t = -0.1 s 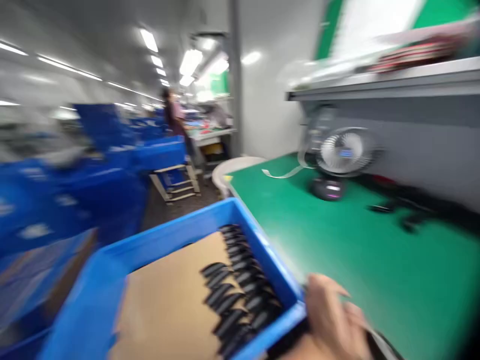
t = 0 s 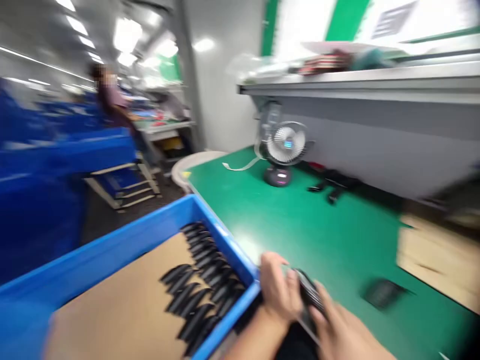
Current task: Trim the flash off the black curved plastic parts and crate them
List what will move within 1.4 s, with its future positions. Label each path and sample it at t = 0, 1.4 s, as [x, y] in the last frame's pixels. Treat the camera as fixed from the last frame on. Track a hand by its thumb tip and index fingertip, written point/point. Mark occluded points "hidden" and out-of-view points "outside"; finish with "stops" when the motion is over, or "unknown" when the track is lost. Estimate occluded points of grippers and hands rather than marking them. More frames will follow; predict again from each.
black curved plastic part: [309, 293] [313, 282]
left hand: [287, 273]/[280, 261] [303, 275]/[299, 267]
right hand: [320, 309]/[316, 287] [344, 337]/[339, 305]

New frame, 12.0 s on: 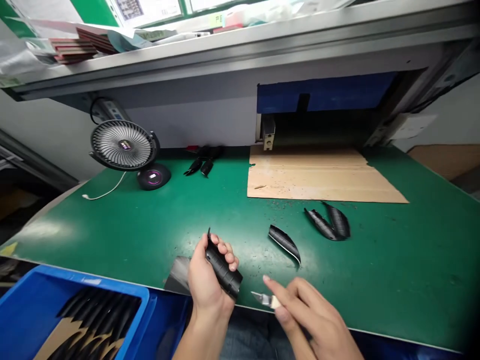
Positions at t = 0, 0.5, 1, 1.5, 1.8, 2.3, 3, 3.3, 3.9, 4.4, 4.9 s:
black curved plastic part: [223, 270] [214, 273] [212, 271] [242, 263] [241, 239] [242, 234] stops
black curved plastic part: [285, 244] [285, 244] [285, 244] [285, 244] [284, 243] [260, 283] [222, 261] [219, 260] [233, 262] [224, 228] [230, 234]
black curved plastic part: [320, 224] [320, 224] [320, 224] [320, 224] [320, 224] [320, 224] [320, 224] [320, 224] [320, 224] [317, 221] [266, 290]
trimming knife with cream handle: [276, 303] [243, 303] [244, 303] [267, 303] [314, 271] [300, 301] [248, 303] [248, 297] [263, 287] [334, 244] [313, 305]
left hand: [212, 234]/[215, 241] [198, 237]/[207, 251] [196, 237]/[202, 246] [228, 228]/[230, 232] [237, 212]/[236, 211] [259, 242]/[276, 252] [207, 236]/[216, 235] [205, 239]/[214, 241] [220, 241]/[227, 238] [223, 213]/[225, 211] [270, 239]/[278, 250]
right hand: [288, 305]/[271, 277] [254, 305]/[248, 314] [255, 304]/[252, 285] [270, 292]/[260, 296] [299, 263]/[297, 261] [297, 277]/[279, 263] [253, 301]/[245, 318] [255, 300]/[247, 309] [242, 281]/[243, 281] [322, 243]/[317, 231] [306, 283]/[276, 278]

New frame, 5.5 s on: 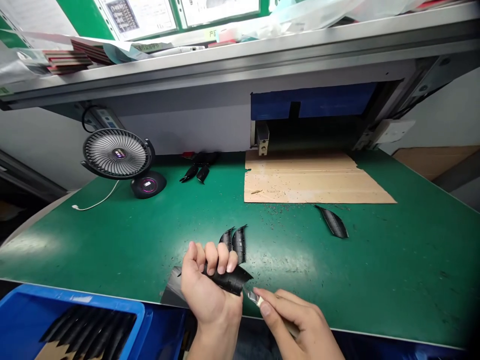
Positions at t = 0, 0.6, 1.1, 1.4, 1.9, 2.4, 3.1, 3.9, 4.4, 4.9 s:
black curved plastic part: [226, 242] [226, 242] [226, 242] [226, 242] [226, 242] [226, 242] [226, 242] [226, 242] [224, 237] [207, 314]
black curved plastic part: [225, 279] [224, 283] [237, 284] [231, 273] [310, 237] stops
black curved plastic part: [333, 221] [333, 221] [333, 221] [333, 221] [335, 221] [261, 276] [228, 290] [294, 260] [302, 249] [302, 249]
trimming knife with cream handle: [263, 303] [263, 293] [279, 292] [302, 289] [356, 246] [296, 299] [270, 298] [329, 275] [360, 255] [349, 257]
left hand: [197, 242]/[202, 272] [192, 250]/[197, 283] [205, 251]/[215, 283] [207, 239]/[214, 266] [274, 258]/[262, 243] [246, 231]/[248, 246] [198, 260]/[205, 290] [252, 278]/[231, 242] [224, 252]/[239, 244] [197, 308]/[203, 297]
right hand: [262, 304]/[247, 296] [271, 300]/[261, 286] [263, 279]/[258, 281] [277, 276]/[272, 281] [344, 237]/[343, 238] [287, 292]/[276, 270] [272, 298]/[264, 315] [312, 270]/[312, 269] [352, 262]/[359, 247] [233, 328]/[227, 290]

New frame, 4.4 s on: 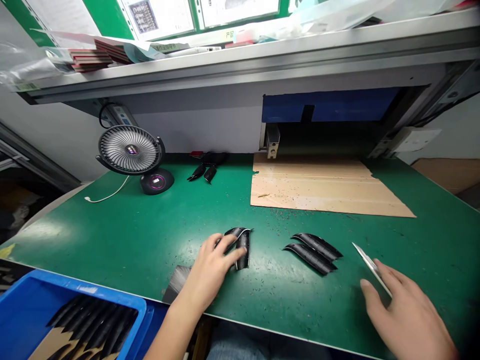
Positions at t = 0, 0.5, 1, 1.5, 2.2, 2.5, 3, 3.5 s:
black curved plastic part: [229, 240] [213, 319] [174, 292] [183, 304] [169, 275] [164, 273] [179, 297] [184, 304]
trimming knife with cream handle: [375, 271] [362, 272] stops
left hand: [229, 255]/[245, 248] [199, 311]/[206, 301] [138, 280]/[145, 272] [137, 281]/[144, 274] stops
right hand: [366, 278]/[373, 262] [235, 337]/[231, 296] [199, 301]/[189, 281] [187, 307]/[189, 279] [196, 298]/[197, 279] [193, 299]/[193, 280] [196, 308]/[194, 286] [187, 302]/[189, 279]

